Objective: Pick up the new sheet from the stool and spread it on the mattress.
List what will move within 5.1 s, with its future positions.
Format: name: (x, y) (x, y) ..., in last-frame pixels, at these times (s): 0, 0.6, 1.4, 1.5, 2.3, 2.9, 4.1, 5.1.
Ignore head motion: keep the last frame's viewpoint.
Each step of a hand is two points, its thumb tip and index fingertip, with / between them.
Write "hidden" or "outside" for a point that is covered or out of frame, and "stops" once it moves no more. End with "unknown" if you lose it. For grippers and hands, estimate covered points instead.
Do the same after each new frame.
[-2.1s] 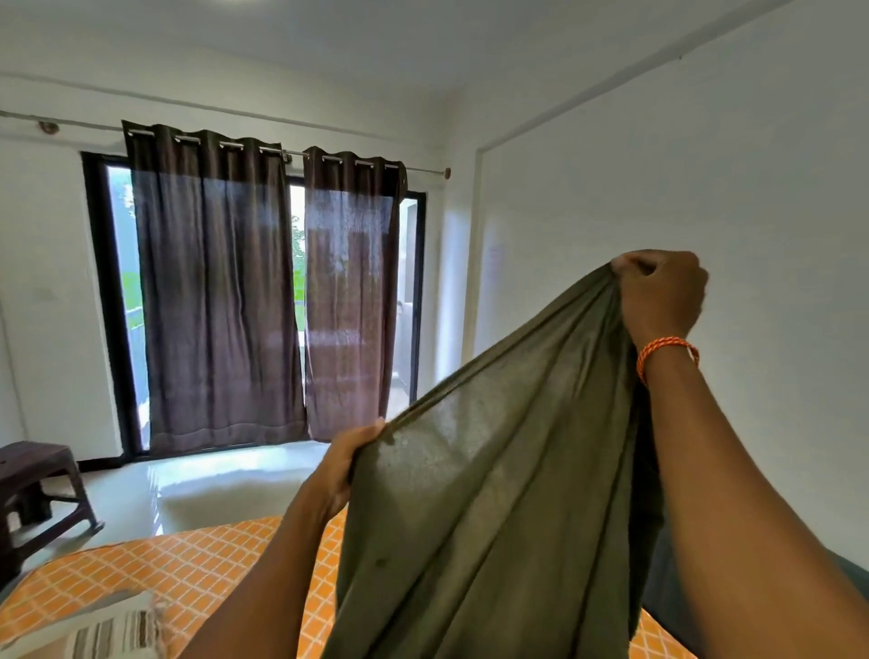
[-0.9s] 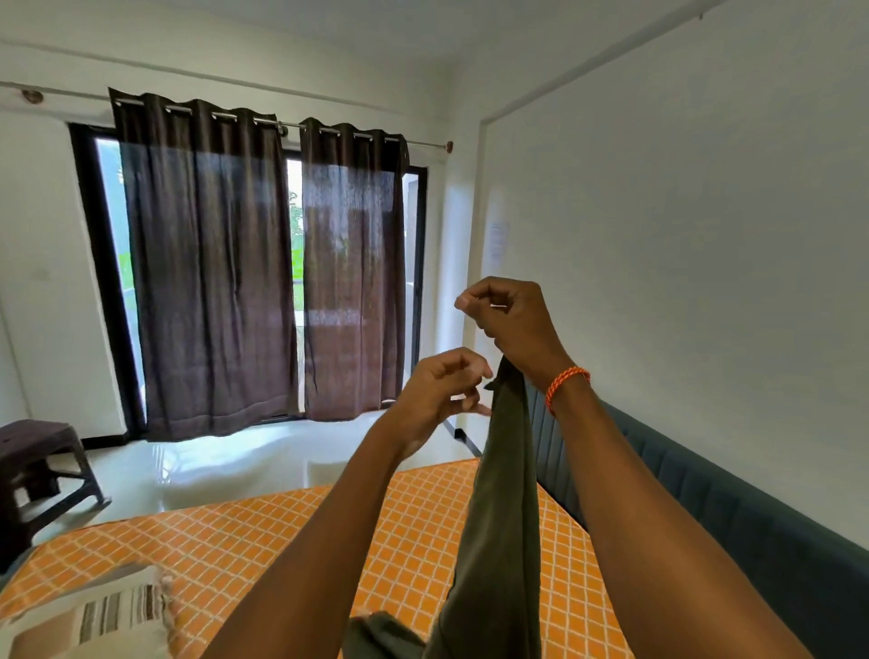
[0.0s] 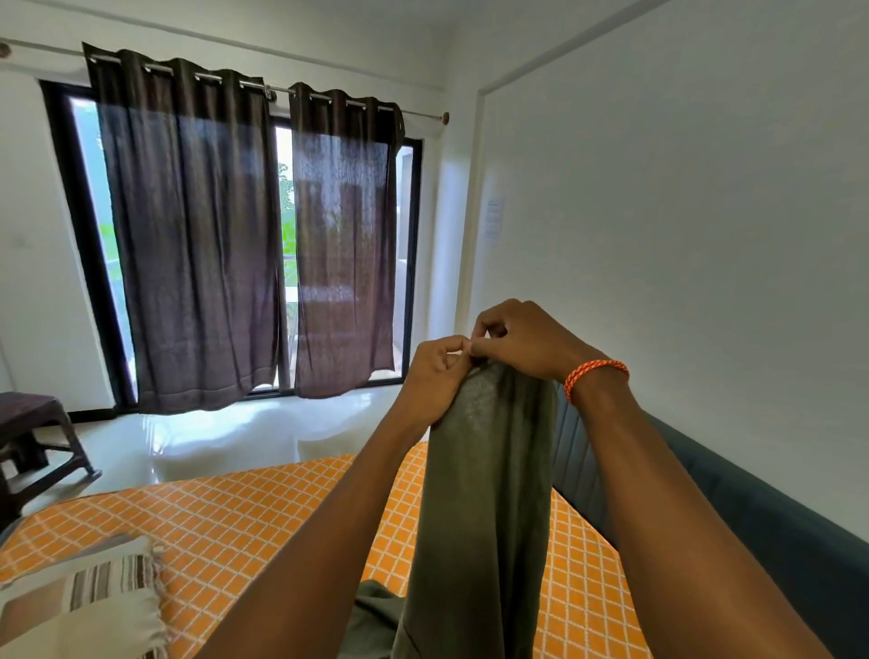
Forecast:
olive green bed sheet: (482, 516) (460, 524) (501, 492) (487, 512) (515, 486) (470, 500) (506, 498) (594, 545)
left hand: (475, 343)/(487, 350) (423, 365)/(407, 383) (347, 440)/(356, 430) (365, 412)/(373, 401) (438, 411)/(431, 419) (445, 292)/(455, 273) (405, 276)/(407, 304) (511, 355)/(525, 357)
right hand: (465, 346)/(476, 351) (542, 332)/(531, 313) (662, 256)/(653, 252) (586, 286)/(570, 274) (662, 246)/(650, 267) (476, 321)/(470, 316) (576, 302)/(570, 307) (688, 377)/(692, 385)

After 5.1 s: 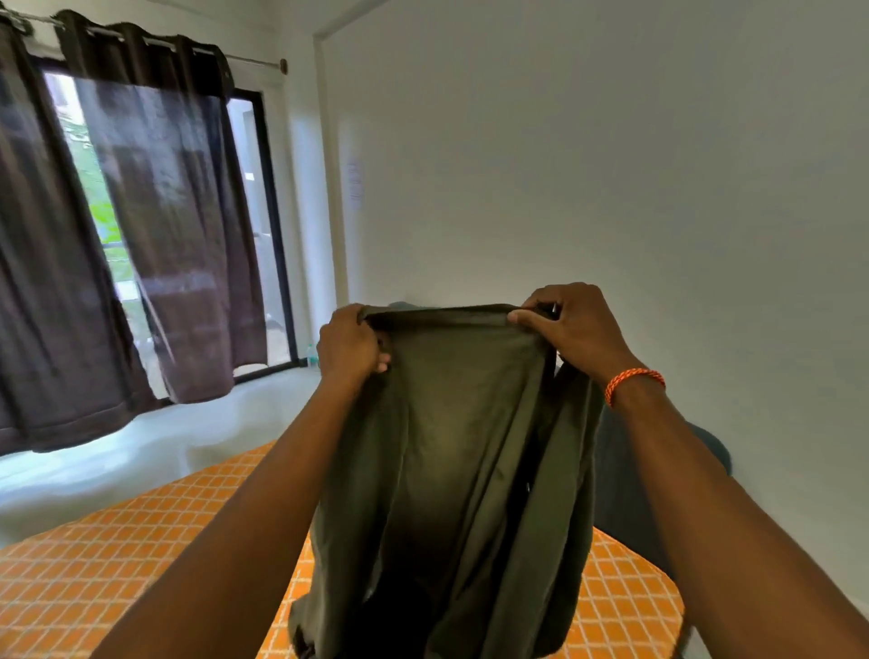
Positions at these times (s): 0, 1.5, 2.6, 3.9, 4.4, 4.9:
olive green bed sheet: (455, 482) (583, 540) (546, 464) (508, 476) (459, 440) (457, 466)
left hand: (358, 320)/(374, 319) (527, 374)/(529, 360) (478, 429)/(476, 425) (460, 475)/(460, 470) (388, 406)/(384, 410) (432, 441)/(434, 433)
right hand: (510, 312)/(516, 318) (667, 494)/(668, 488) (563, 368)/(551, 362) (522, 375)/(513, 379) (460, 364)/(452, 367) (448, 439)/(446, 438)

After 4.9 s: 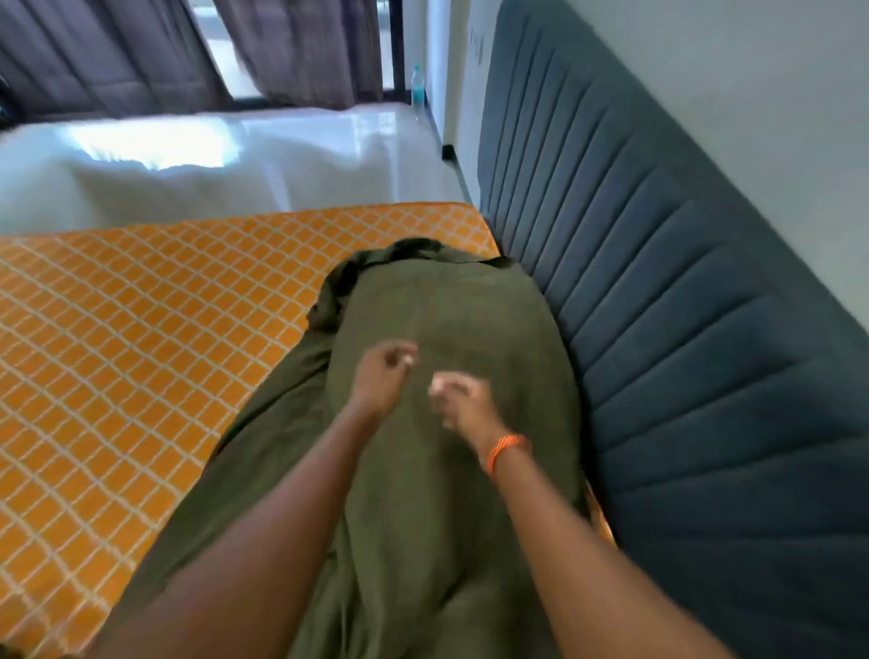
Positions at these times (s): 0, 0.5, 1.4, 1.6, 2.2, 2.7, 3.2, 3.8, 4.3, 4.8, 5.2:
olive green bed sheet: (414, 462) (414, 462) outside outside outside outside outside outside outside outside (498, 642)
left hand: (406, 371)/(417, 357) outside outside outside outside outside outside outside outside outside outside/(662, 640)
right hand: (434, 389)/(431, 385) outside outside outside outside outside outside outside outside outside outside

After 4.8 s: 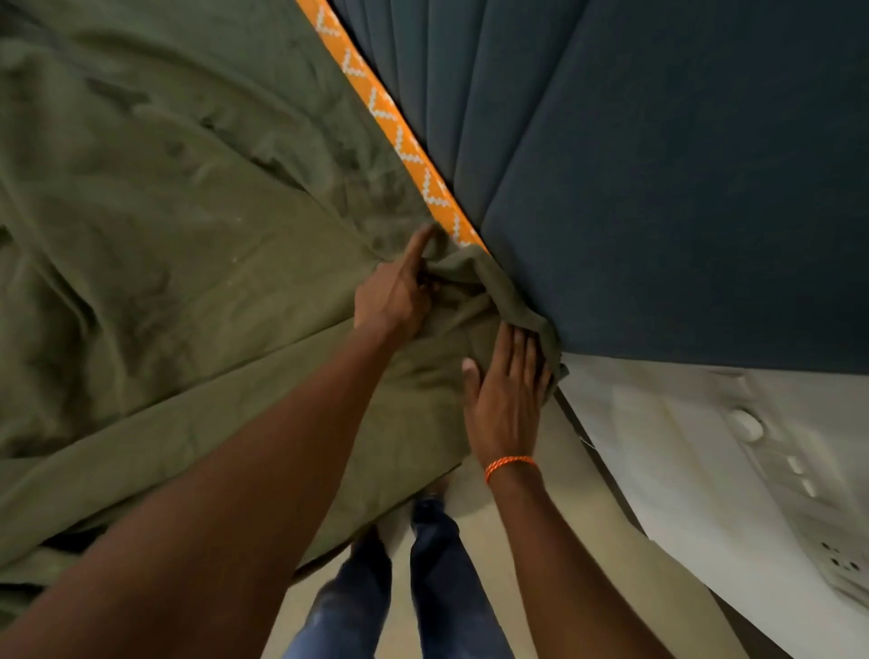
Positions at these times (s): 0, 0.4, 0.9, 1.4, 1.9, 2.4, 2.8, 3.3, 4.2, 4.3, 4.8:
olive green bed sheet: (224, 299) (242, 234) (247, 236) (244, 217) (203, 231) (151, 174) (117, 119) (231, 166) (163, 44) (170, 37) outside
left hand: (428, 283)/(430, 221) (439, 226)/(441, 168) (449, 247)/(466, 221) (460, 219)/(453, 227) (374, 179)/(384, 175) (219, 110)/(209, 119) (197, 65)/(195, 78) (205, 34)/(185, 4) (117, 2)/(108, 7) (124, 2)/(111, 3) (132, 15)/outside
right hand: (476, 357)/(508, 325) (484, 323)/(509, 304) (482, 270)/(498, 271) (512, 343)/(539, 335) (480, 307)/(487, 312) (284, 80)/(341, 61) outside outside outside outside outside

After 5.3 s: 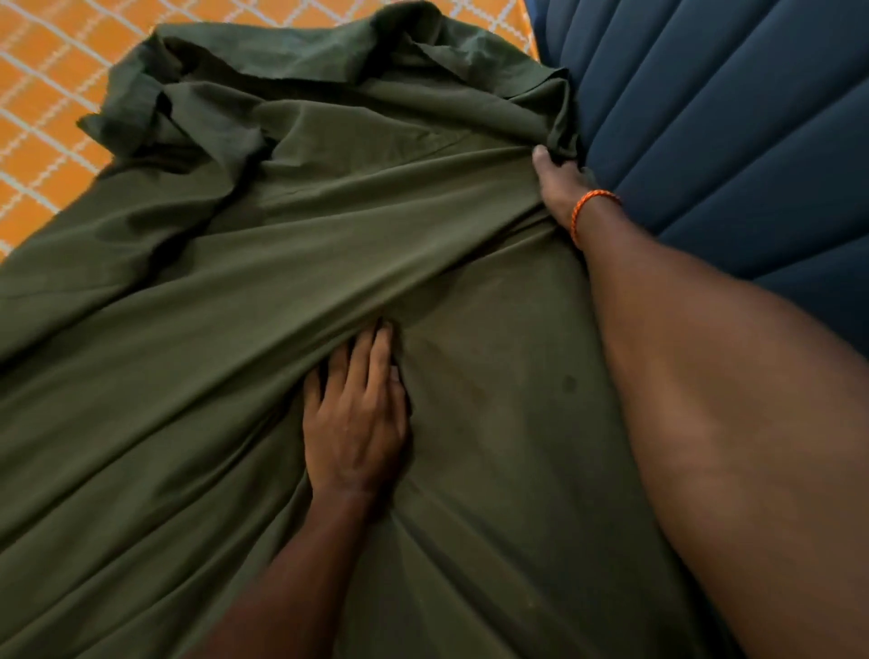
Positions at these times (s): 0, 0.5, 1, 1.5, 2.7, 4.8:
olive green bed sheet: (339, 299) (429, 388) (341, 653) outside outside outside
left hand: (386, 372)/(375, 326) (394, 375)/(382, 326) (466, 551)/(451, 487) outside outside outside
right hand: (544, 145)/(570, 163) (562, 342)/(622, 319) (581, 638)/(605, 571) outside outside outside

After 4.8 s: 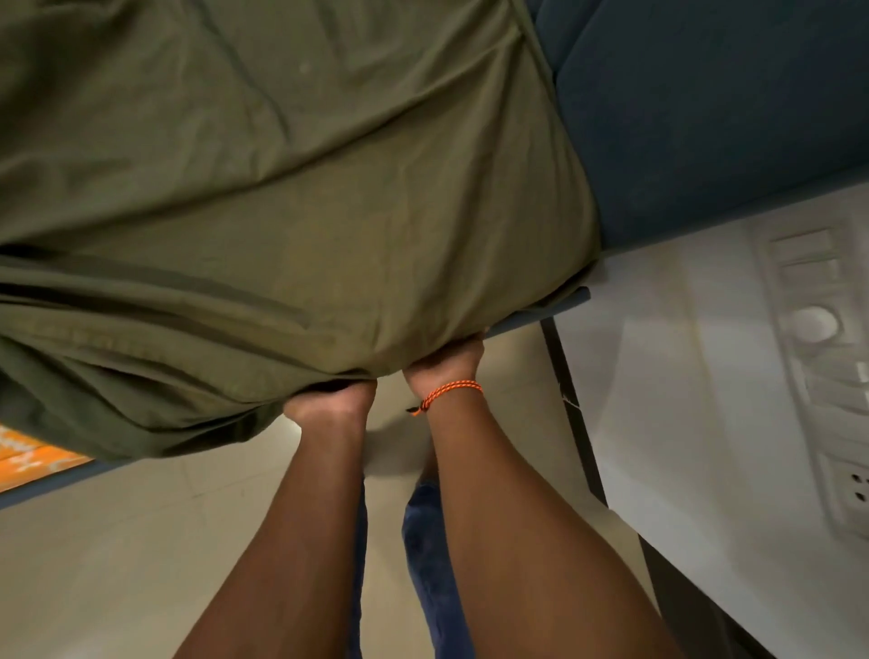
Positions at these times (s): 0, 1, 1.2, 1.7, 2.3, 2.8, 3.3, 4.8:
olive green bed sheet: (292, 197) (144, 162) (45, 186) outside outside outside outside outside
left hand: (307, 363)/(329, 336) outside outside outside outside outside outside outside
right hand: (471, 310)/(428, 291) (170, 459)/(166, 477) outside outside outside outside outside outside

